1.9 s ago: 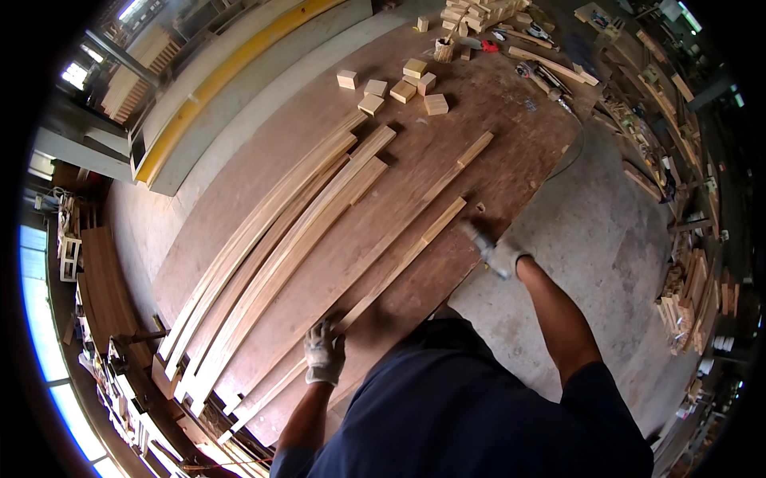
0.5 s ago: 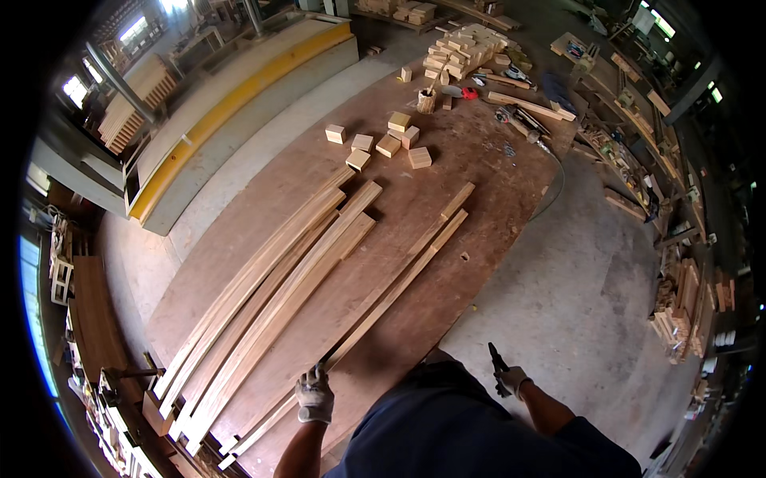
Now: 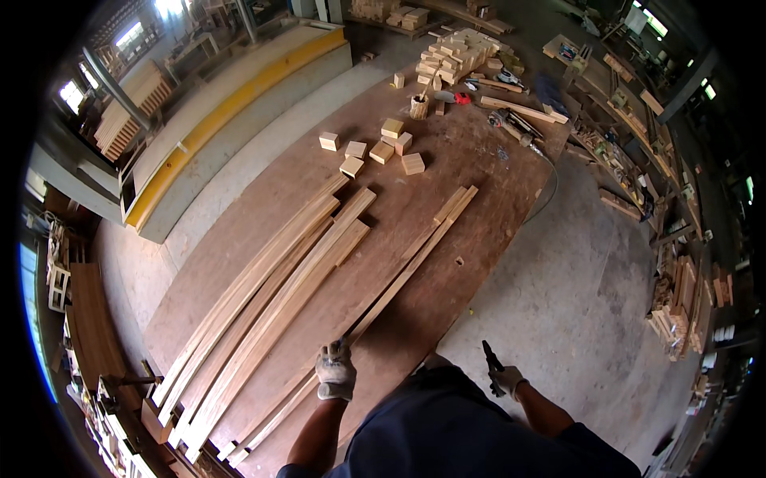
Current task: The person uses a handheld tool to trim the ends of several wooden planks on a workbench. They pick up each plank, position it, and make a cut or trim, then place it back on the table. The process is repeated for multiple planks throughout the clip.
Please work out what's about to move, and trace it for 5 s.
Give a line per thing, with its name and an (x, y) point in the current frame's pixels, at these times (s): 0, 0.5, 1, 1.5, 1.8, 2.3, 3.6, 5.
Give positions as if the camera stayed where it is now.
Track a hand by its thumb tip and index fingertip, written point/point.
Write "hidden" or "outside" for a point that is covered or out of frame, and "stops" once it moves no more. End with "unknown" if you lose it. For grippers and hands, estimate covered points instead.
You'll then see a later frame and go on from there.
blue-handled pliers: (493, 363) (495, 364) (489, 365) (494, 364) (492, 365) (493, 365) (466, 333) (435, 321)
long wooden plank with end blocks: (357, 331) (352, 330) (351, 327) (352, 313) stops
long wooden plank with end blocks: (347, 325) (344, 325) (346, 319) (346, 306) stops
long reddish wooden plank: (274, 325) (274, 325) (274, 325) (274, 325) (274, 325) (278, 345) (357, 372) (353, 368)
left hand: (346, 353)/(347, 342) (345, 354)/(340, 342) (350, 344)/(331, 325) (360, 315)/(343, 293) (317, 307)/(300, 299) (314, 324)/(294, 319) (386, 360)/(375, 348) (384, 348)/(382, 335)
right hand: (488, 373)/(490, 379) (490, 372)/(492, 378) (486, 375)/(488, 381) (490, 373)/(493, 379) (490, 376)/(492, 380) (491, 375)/(494, 379) (468, 350)/(462, 356) (429, 337)/(428, 344)

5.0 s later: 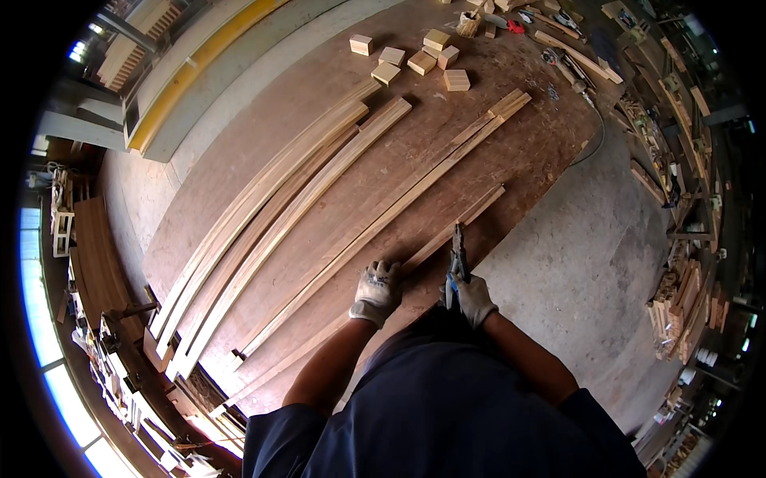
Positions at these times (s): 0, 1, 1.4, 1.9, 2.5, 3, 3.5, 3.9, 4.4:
blue-handled pliers: (458, 257) (470, 252) (476, 255) (477, 255) (478, 249) (481, 239) (503, 226) (504, 244) (475, 241)
long reddish wooden plank: (365, 301) (365, 302) (365, 301) (367, 300) (368, 297) (364, 300) (357, 310) (329, 324) (338, 320)
left hand: (399, 280)/(399, 265) (402, 280)/(400, 264) (402, 279)/(399, 265) (399, 281)/(399, 266) (400, 280)/(399, 265) (400, 280)/(399, 263) (389, 290)/(387, 275) (363, 309)/(355, 295) (390, 285)/(390, 268)
right hand: (450, 273)/(446, 281) (468, 270)/(480, 272) (474, 266)/(474, 278) (479, 262)/(471, 283) (485, 264)/(497, 260) (499, 250)/(504, 236) (501, 244)/(508, 243) (502, 249)/(499, 259) (482, 259)/(492, 257)

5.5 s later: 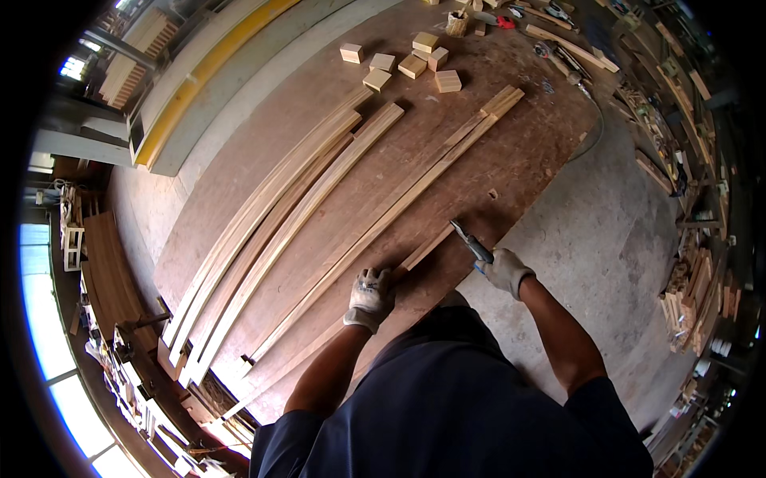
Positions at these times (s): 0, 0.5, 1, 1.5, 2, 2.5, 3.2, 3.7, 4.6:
blue-handled pliers: (474, 245) (481, 245) (474, 254) (508, 210) (510, 211) (521, 230) (512, 226) (508, 219) (514, 238)
long reddish wooden plank: (340, 325) (341, 322) (344, 323) (340, 325) (335, 328) (343, 325) (259, 225) (176, 221) (356, 319)
left hand: (390, 286)/(392, 271) (393, 287)/(392, 272) (391, 289)/(394, 274) (393, 286)/(391, 268) (326, 346)/(317, 332) (319, 357)/(313, 351) (256, 251)/(266, 238) unknown
right hand: (477, 265)/(490, 268) (484, 260)/(489, 267) (473, 256)/(459, 269) (511, 226)/(524, 228) (509, 227)/(521, 232) (515, 236)/(516, 245) (504, 227)/(507, 239) (499, 223)/(504, 237) (510, 248)/(505, 257)

